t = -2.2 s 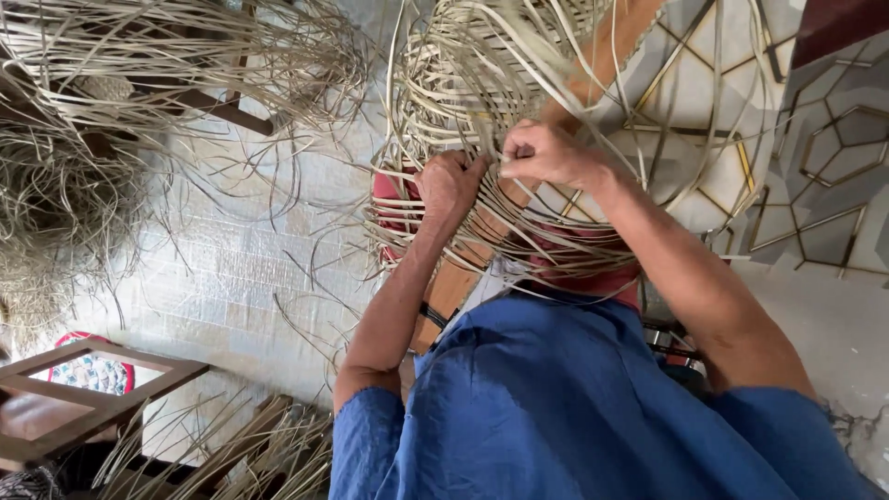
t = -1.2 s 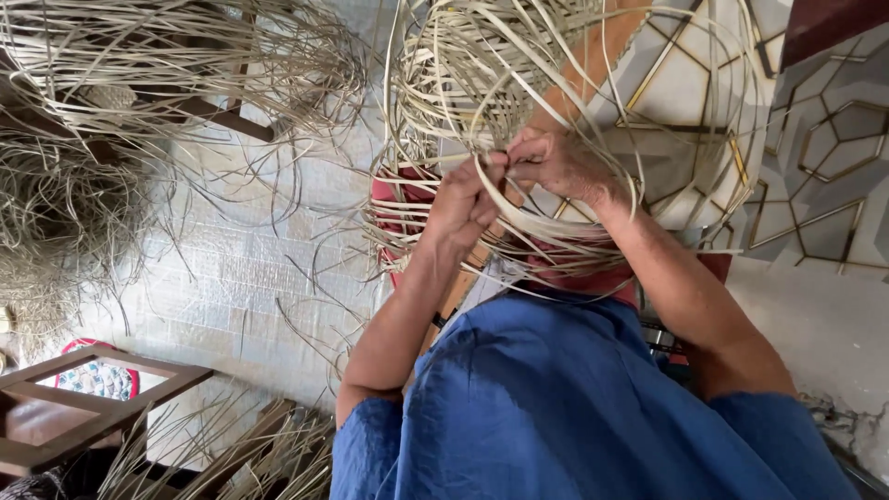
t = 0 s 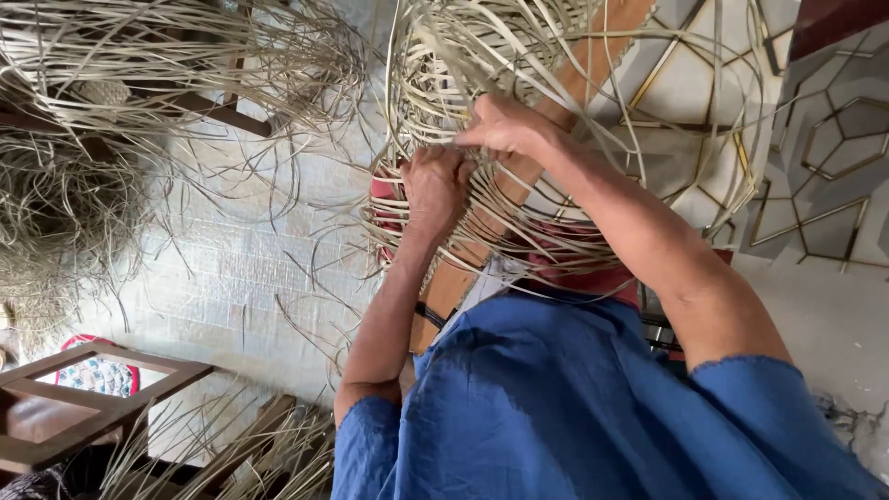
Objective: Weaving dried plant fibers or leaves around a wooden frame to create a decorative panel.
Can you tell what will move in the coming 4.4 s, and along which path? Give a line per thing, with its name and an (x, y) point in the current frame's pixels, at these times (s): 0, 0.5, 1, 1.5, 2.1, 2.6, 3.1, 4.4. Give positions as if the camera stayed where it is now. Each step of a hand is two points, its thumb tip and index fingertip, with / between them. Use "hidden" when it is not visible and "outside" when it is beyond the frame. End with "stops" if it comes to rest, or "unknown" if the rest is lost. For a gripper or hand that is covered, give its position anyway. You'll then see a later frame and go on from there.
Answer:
left hand: (475, 163)/(462, 173) (462, 179)/(462, 186) (452, 171)/(459, 180) (462, 173)/(468, 179) (472, 170)/(464, 181) (475, 170)/(458, 179) (469, 172)/(460, 180) (481, 164)/(456, 179)
right hand: (459, 142)/(472, 58) (463, 43)/(478, 34) (462, 127)/(463, 129) (473, 197)/(478, 196) (478, 189)/(483, 186) (488, 183)/(501, 179) (487, 154)/(482, 149) (500, 200)/(510, 186)

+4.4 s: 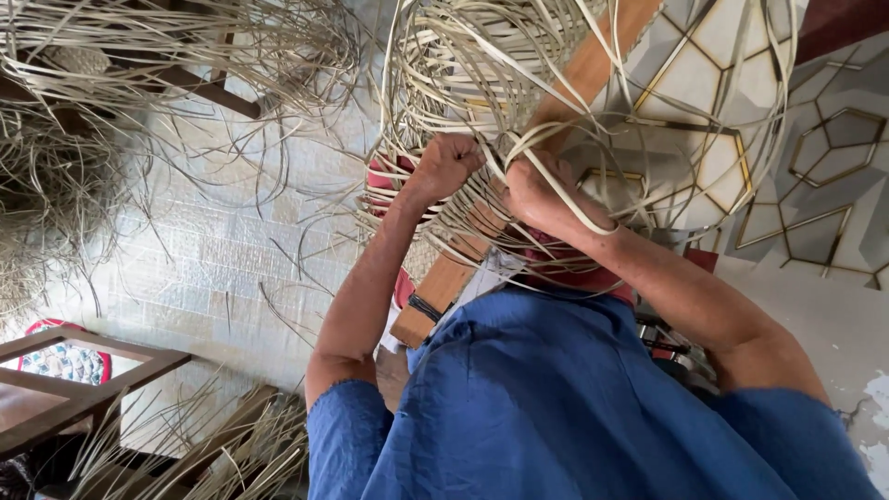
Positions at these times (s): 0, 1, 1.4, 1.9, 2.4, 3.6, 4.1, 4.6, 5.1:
left hand: (485, 155)/(461, 170) (481, 157)/(464, 169) (481, 162)/(463, 168) (478, 161)/(461, 165) (486, 154)/(467, 166) (488, 152)/(473, 163) (490, 152)/(465, 164) (495, 147)/(480, 156) (494, 152)/(489, 154)
right hand: (504, 193)/(515, 180) (501, 142)/(500, 134) (487, 115)/(490, 105) (476, 171)/(496, 170) (509, 184)/(523, 184) (514, 133)/(516, 123) (500, 142)/(511, 142) (507, 151)/(522, 141) (509, 149)/(516, 171)

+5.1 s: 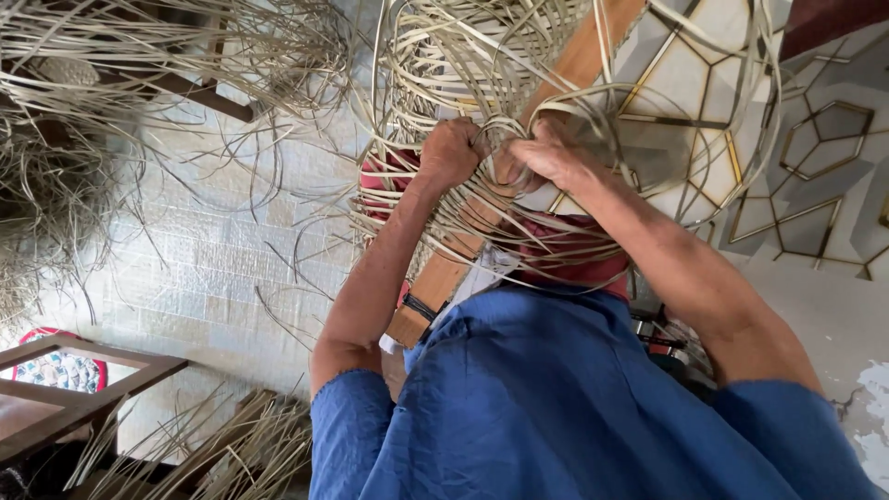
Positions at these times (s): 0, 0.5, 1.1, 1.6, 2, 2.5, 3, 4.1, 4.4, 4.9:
woven dried-fiber panel on a wooden frame: (495, 133) (489, 132) (486, 131) (493, 133) (495, 130) (502, 130) (501, 131) (479, 131) (476, 132) (487, 128)
left hand: (486, 151)/(481, 154) (489, 158)/(482, 158) (486, 144)/(485, 145) (490, 140)/(488, 148) (499, 145)/(484, 151) (496, 142)/(479, 145) (478, 113)/(481, 116) (482, 157)/(464, 169) (476, 156)/(461, 168) (511, 153)/(502, 140)
right hand: (500, 148)/(508, 170) (504, 129)/(509, 136) (508, 129)/(508, 131) (512, 164)/(511, 153) (674, 118)/(683, 110) (601, 225)/(590, 211) (536, 213)/(547, 210) (497, 139)/(506, 153) (492, 139)/(504, 147) (522, 136)/(521, 127)

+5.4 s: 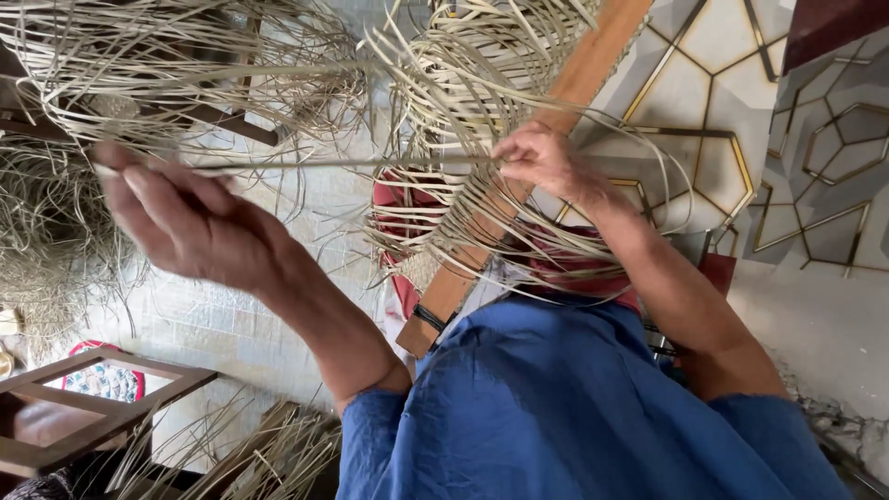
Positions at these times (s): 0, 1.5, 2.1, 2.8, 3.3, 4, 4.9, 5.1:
left hand: (148, 170)/(126, 170) (459, 166)/(469, 171) (466, 164)/(461, 175) (474, 166)/(469, 173) (473, 168)/(472, 169) (462, 167)/(457, 177) (475, 157)/(461, 176) (473, 161)/(456, 180)
right hand: (504, 167)/(500, 153) (468, 153)/(470, 146) (476, 183)/(485, 184) (499, 189)/(505, 192) (483, 185)/(487, 186) (481, 152)/(476, 144) (482, 189)/(508, 186) (499, 194)/(509, 187)

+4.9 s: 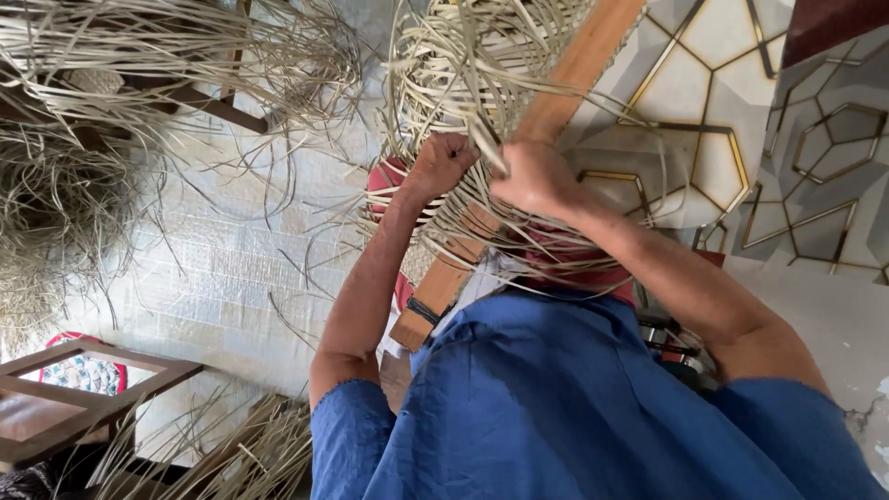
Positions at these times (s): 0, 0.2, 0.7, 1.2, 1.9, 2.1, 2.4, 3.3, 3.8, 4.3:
left hand: (476, 151)/(461, 170) (473, 155)/(456, 173) (478, 154)/(465, 165) (479, 157)/(466, 166) (482, 150)/(460, 164) (487, 151)/(461, 161) (484, 154)/(462, 160) (486, 153)/(469, 162) (485, 154)/(479, 161) (489, 152)/(469, 161)
right hand: (482, 183)/(508, 181) (499, 188)/(508, 182) (492, 168)/(500, 164) (497, 140)/(499, 143) (487, 172)/(510, 174) (479, 162)/(504, 161) (511, 166)/(527, 166) (498, 165)/(507, 161) (503, 131)/(503, 129) (487, 125)/(510, 123)

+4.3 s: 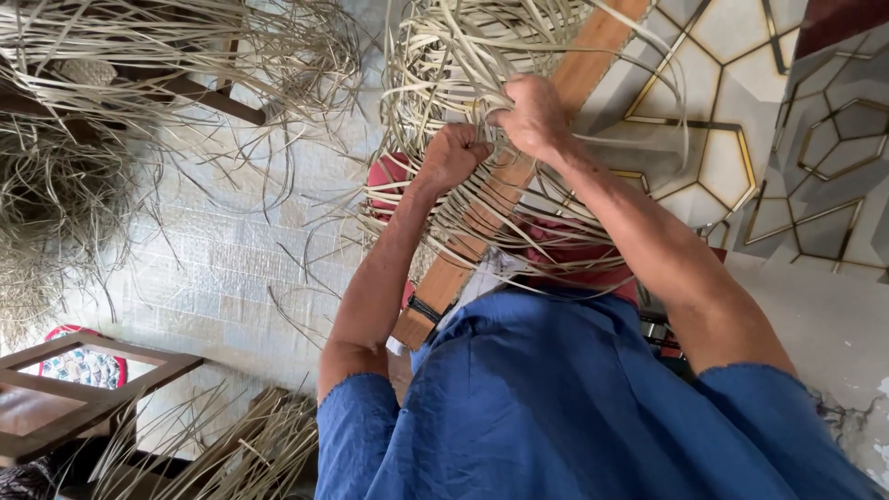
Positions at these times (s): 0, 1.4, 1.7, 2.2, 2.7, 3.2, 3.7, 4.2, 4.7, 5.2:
woven dried-fiber panel on a wooden frame: (492, 135) (504, 131) (497, 132) (498, 131) (498, 130) (505, 132) (513, 130) (509, 129) (506, 136) (489, 141)
left hand: (491, 147)/(470, 157) (492, 145)/(481, 150) (492, 150)/(483, 154) (493, 142)/(492, 149) (497, 138)/(485, 151) (501, 144)/(488, 148) (502, 139)/(491, 140) (500, 138)/(491, 130) outside outside
right hand: (489, 119)/(512, 118) (515, 149)/(531, 143) (505, 125)/(514, 134) (519, 117)/(516, 125) (500, 113)/(522, 119) (574, 139)/(588, 132) (786, 104)/(807, 93) (534, 198)/(553, 194) (558, 209)/(560, 222) (578, 163)/(574, 160)

